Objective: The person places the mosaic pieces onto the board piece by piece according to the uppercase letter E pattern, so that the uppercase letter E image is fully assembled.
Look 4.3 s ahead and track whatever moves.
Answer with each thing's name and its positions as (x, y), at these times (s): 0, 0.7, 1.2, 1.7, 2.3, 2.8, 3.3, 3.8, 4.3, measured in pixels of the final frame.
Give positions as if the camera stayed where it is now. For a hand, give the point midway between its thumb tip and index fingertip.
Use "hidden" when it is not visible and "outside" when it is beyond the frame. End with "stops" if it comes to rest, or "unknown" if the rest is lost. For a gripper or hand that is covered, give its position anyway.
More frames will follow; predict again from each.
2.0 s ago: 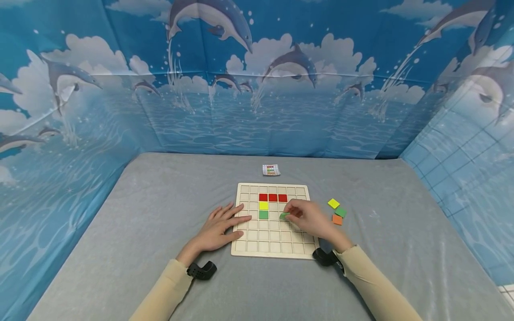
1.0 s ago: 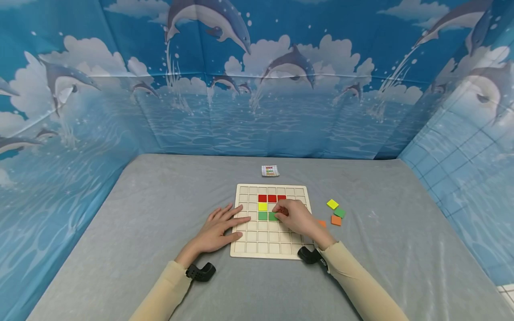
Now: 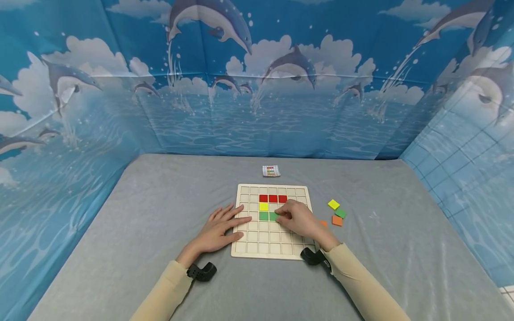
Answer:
green square tile: (341, 213) (341, 213) (341, 213) (341, 213) (341, 212) (343, 211) (341, 212) (321, 214) (297, 215)
right hand: (283, 216) (284, 218) (301, 215) (331, 209) (346, 211) (350, 214) (347, 214) (326, 216) (303, 217)

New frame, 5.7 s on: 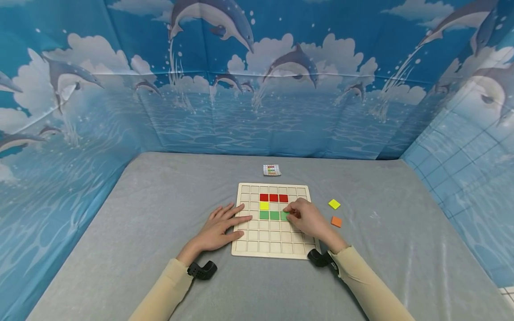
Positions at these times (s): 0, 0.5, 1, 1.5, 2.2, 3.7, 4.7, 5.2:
yellow square tile: (334, 204) (334, 204) (334, 203) (334, 202) (334, 201) (301, 211) (276, 219) (269, 221)
right hand: (293, 216) (294, 215) (317, 204) (342, 202) (340, 202) (307, 212) (285, 219) (276, 221)

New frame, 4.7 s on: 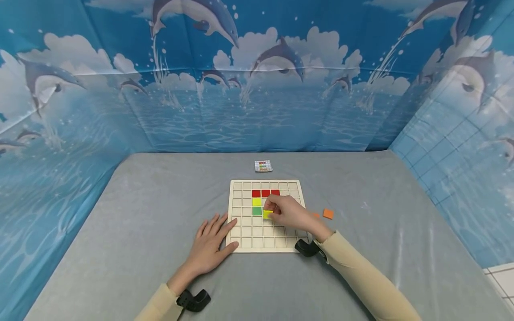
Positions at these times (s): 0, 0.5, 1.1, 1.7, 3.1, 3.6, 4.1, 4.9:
yellow square tile: (267, 214) (261, 217) (256, 221) stops
orange square tile: (314, 227) (314, 227) (314, 227) (314, 227) (314, 225) (315, 221) (314, 220) (313, 214)
right hand: (276, 214) (268, 216) (265, 220) (267, 224) (321, 225) (321, 221) (319, 222) (316, 215)

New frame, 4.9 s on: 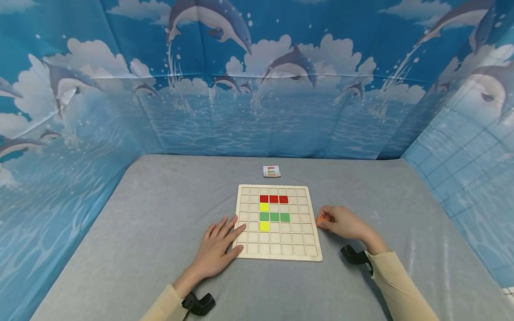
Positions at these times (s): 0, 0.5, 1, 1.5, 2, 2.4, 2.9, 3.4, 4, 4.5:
orange square tile: (322, 221) (304, 221) (279, 232) (264, 235) stops
right hand: (326, 223) (309, 224) (286, 234) (271, 235) (273, 235) (273, 236) (299, 224) (333, 217) (333, 223) (330, 220)

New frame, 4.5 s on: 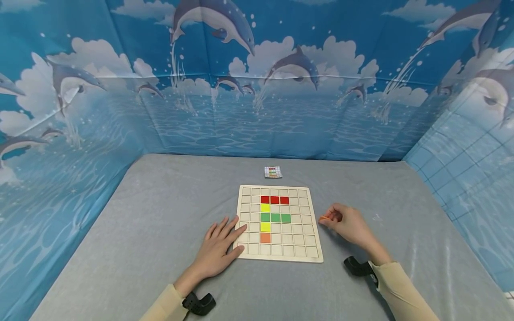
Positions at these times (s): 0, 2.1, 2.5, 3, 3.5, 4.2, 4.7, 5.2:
orange square tile: (324, 219) (276, 239) stops
orange square tile: (339, 224) (339, 224) (339, 224) (339, 224) (338, 224) (337, 228) (328, 227) (298, 231)
right hand: (331, 221) (291, 239) (301, 231) (333, 221) (342, 226) (342, 229) (330, 231) (303, 233)

